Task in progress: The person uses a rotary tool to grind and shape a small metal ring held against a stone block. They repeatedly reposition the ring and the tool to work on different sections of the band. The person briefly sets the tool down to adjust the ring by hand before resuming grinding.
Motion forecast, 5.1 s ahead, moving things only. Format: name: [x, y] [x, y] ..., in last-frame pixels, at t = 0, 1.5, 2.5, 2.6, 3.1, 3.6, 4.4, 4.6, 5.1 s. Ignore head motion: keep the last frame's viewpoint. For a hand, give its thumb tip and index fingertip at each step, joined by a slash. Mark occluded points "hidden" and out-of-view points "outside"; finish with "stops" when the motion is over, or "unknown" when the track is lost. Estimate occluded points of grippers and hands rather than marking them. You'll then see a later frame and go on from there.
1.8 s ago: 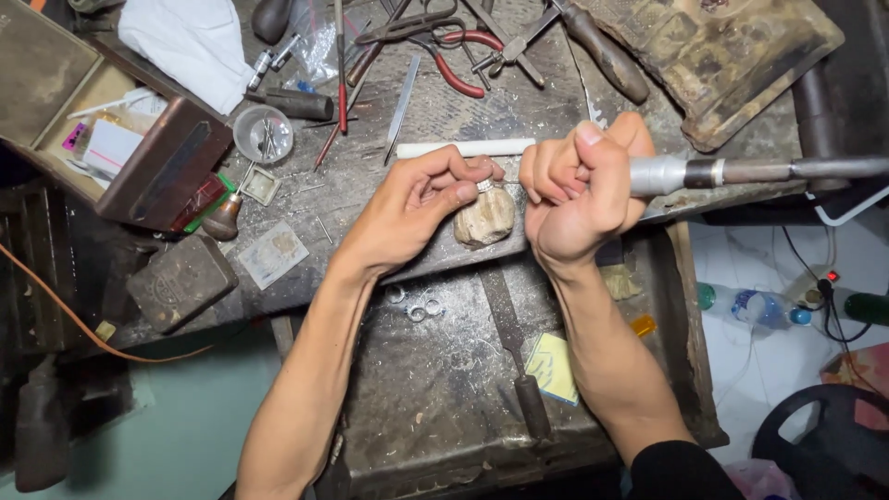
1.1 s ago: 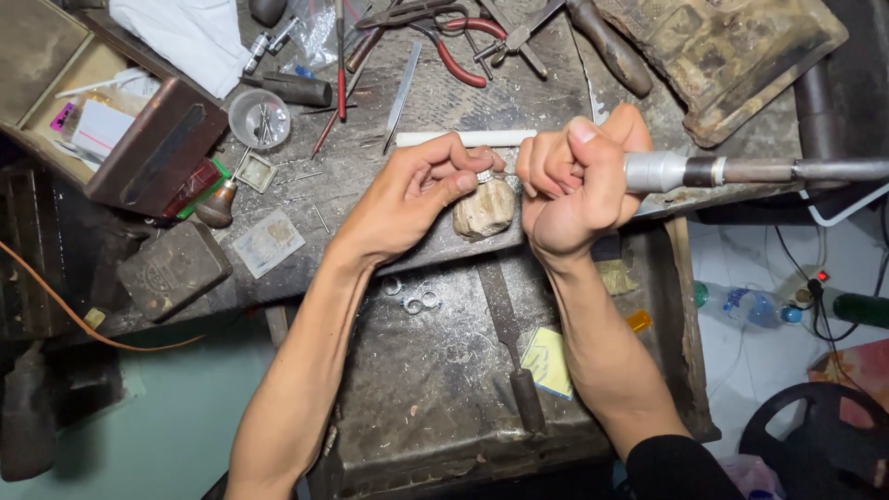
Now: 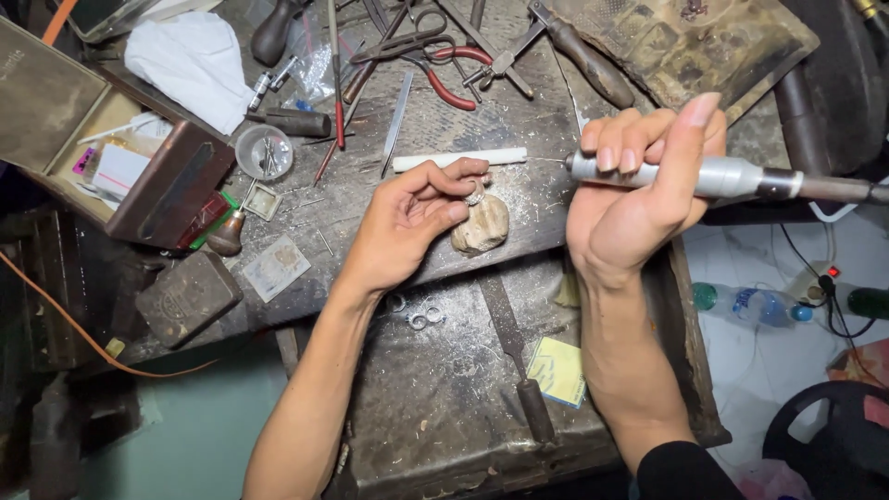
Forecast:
silver rotary tool handpiece: [706, 176] [651, 180] [627, 176] [627, 177] [633, 166] [698, 172] [672, 138] [665, 137] [678, 161]
left hand: [469, 210]/[466, 201] [468, 196]/[476, 178] [473, 195]/[476, 196] [473, 196]/[476, 196] [473, 195]/[479, 191] [469, 205]/[473, 186] [465, 201]/[478, 178] [466, 203]/[479, 169] [466, 201]/[477, 178]
right hand: [709, 108]/[660, 154] [604, 121]/[601, 169] [564, 128]/[578, 169] [564, 128]/[578, 169] [570, 120]/[582, 165] [651, 114]/[650, 161] [634, 88]/[632, 131] [630, 85]/[624, 130] [669, 89]/[630, 142]

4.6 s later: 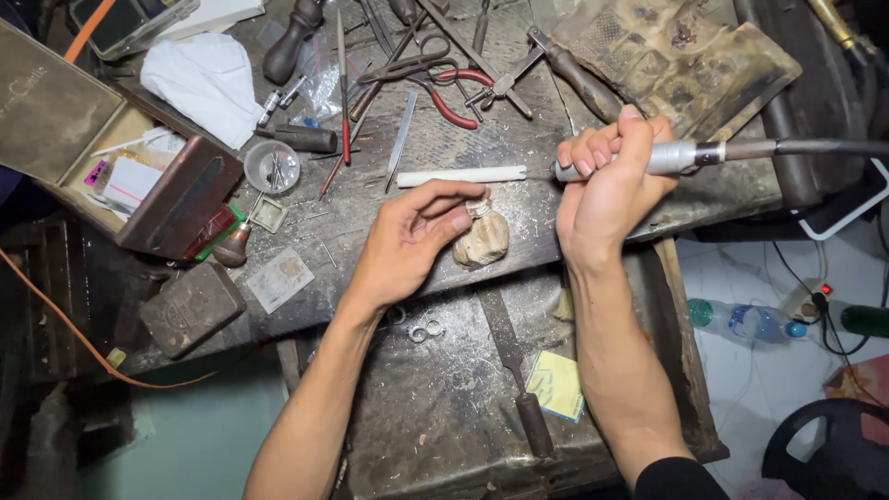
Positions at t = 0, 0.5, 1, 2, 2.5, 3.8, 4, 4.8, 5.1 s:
silver rotary tool handpiece: [661, 158] [673, 181] [649, 205] [639, 206] [636, 197] [630, 198] [629, 199] [694, 200] [694, 185]
left hand: [470, 219]/[482, 187] [470, 217]/[481, 195] [468, 211]/[480, 193] [472, 212]/[481, 204] [474, 211]/[481, 206] [472, 212]/[470, 214] [473, 212]/[472, 216] [473, 213]/[480, 207] [473, 215]/[478, 208]
right hand: [627, 109]/[621, 151] [664, 115]/[628, 163] [613, 151]/[605, 196] [590, 156]/[594, 206] [581, 151]/[591, 189] [576, 161]/[584, 193] [575, 160]/[582, 192] [642, 155]/[641, 192] [646, 136]/[643, 180]

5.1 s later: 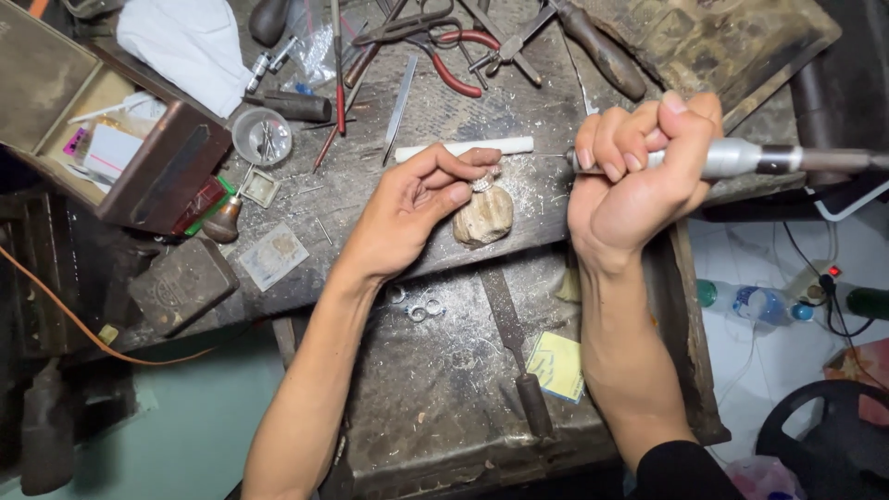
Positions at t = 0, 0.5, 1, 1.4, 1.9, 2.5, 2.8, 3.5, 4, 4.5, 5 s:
silver rotary tool handpiece: [715, 158] [705, 140] [703, 134] [687, 133] [681, 132] [676, 125] [673, 123] [669, 122] [675, 126] [677, 130] [690, 133]
small silver ring: [482, 182] [475, 179] [444, 187] [436, 201] [436, 201] hidden hidden hidden hidden hidden hidden
left hand: [474, 190]/[479, 183] [472, 198]/[473, 157] [449, 200]/[446, 168] [461, 247]/[463, 226] [515, 316]/[522, 301] [452, 164]/[454, 150] [471, 153]/[468, 155] [473, 153]/[468, 156] [475, 152]/[468, 156] [476, 152]/[469, 155] [464, 152]/[457, 150]
right hand: [665, 103]/[659, 153] [655, 84]/[655, 134] [653, 78]/[654, 128] [639, 80]/[640, 128] [633, 87]/[640, 128] [637, 72]/[632, 114] [634, 71]/[628, 113] [629, 75]/[622, 117] [639, 74]/[628, 118] [641, 77]/[631, 121] [652, 77]/[642, 122]

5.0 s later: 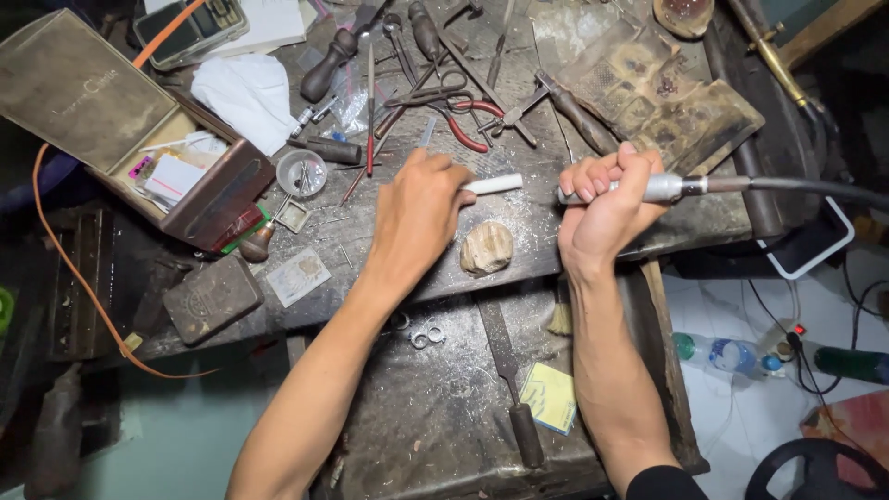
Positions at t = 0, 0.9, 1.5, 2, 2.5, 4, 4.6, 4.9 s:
silver rotary tool handpiece: [656, 187] [667, 198] [642, 218] [641, 222] [629, 223] [662, 221] [676, 218] [672, 216]
white wax stick: [471, 187] [363, 185] stops
left hand: [472, 195]/[466, 194] [491, 232]/[493, 205] [483, 222]/[491, 207] [486, 218]/[490, 215] [488, 220]/[492, 222] [483, 219]/[496, 211] [479, 221]/[490, 209] [478, 222]/[488, 208]
right hand: [626, 144]/[618, 177] [673, 151]/[636, 182] [611, 172]/[607, 208] [609, 177]/[604, 214] [599, 176]/[587, 230] [623, 180]/[628, 210] [645, 172]/[639, 207] [640, 170]/[635, 205]

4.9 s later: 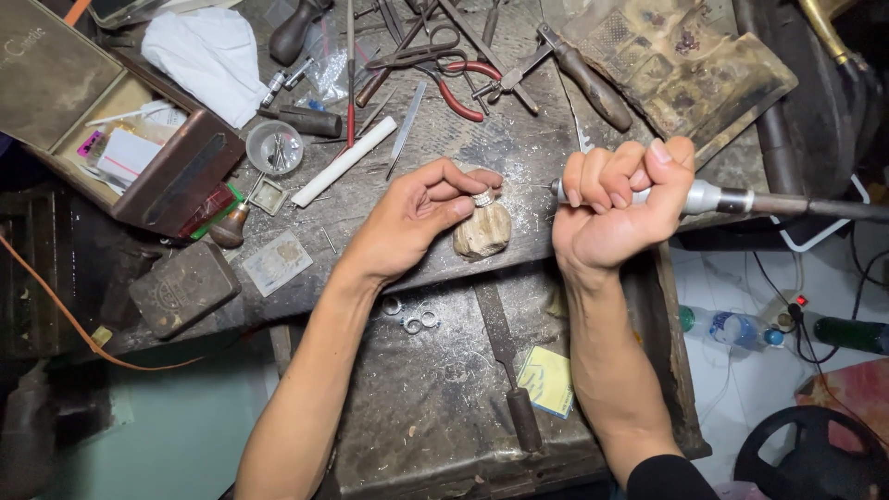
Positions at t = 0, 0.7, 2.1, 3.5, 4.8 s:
silver rotary tool handpiece: [692, 197] [712, 196] [671, 204] [687, 201] [651, 211]
small silver ring: [483, 199] [441, 210] hidden [439, 213] [489, 201]
white wax stick: [344, 162] [344, 162] [441, 207] [337, 183] [337, 183]
left hand: [473, 204]/[484, 188] [444, 225]/[456, 198] [444, 231]/[434, 218] [425, 218]/[425, 189] [481, 203]/[485, 199]
right hand: [657, 145]/[649, 184] [676, 143]/[665, 184] [632, 156]/[627, 194] [645, 150]/[639, 188] [613, 164]/[607, 212]

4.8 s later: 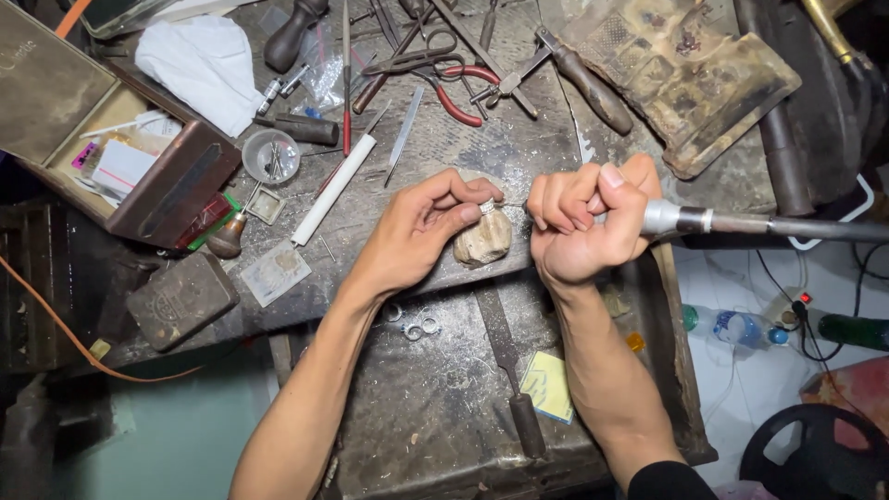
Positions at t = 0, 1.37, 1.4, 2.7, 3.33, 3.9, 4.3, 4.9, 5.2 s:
silver rotary tool handpiece: [653, 217] [645, 211] [645, 211] [673, 215] [681, 211] [707, 211] [709, 225] [719, 216] [733, 219]
small silver ring: [488, 207] [488, 208] [488, 208] [485, 206] [481, 205] [423, 221] [423, 223] stops
left hand: [480, 209]/[484, 204] [484, 211]/[485, 211] [484, 211]/[486, 212] [475, 212]/[484, 197] [474, 218]/[479, 198] [436, 240]/[431, 212] [502, 246]/[491, 211] [483, 238]/[484, 247] [486, 323]/[491, 322]
right hand: [614, 169]/[609, 217] [593, 172]/[602, 200] [593, 173]/[602, 201] [631, 170]/[622, 221] [634, 167]/[634, 204] [660, 162]/[660, 199] [659, 181]/[652, 216] [667, 183]/[663, 218] [690, 175]/[685, 214]

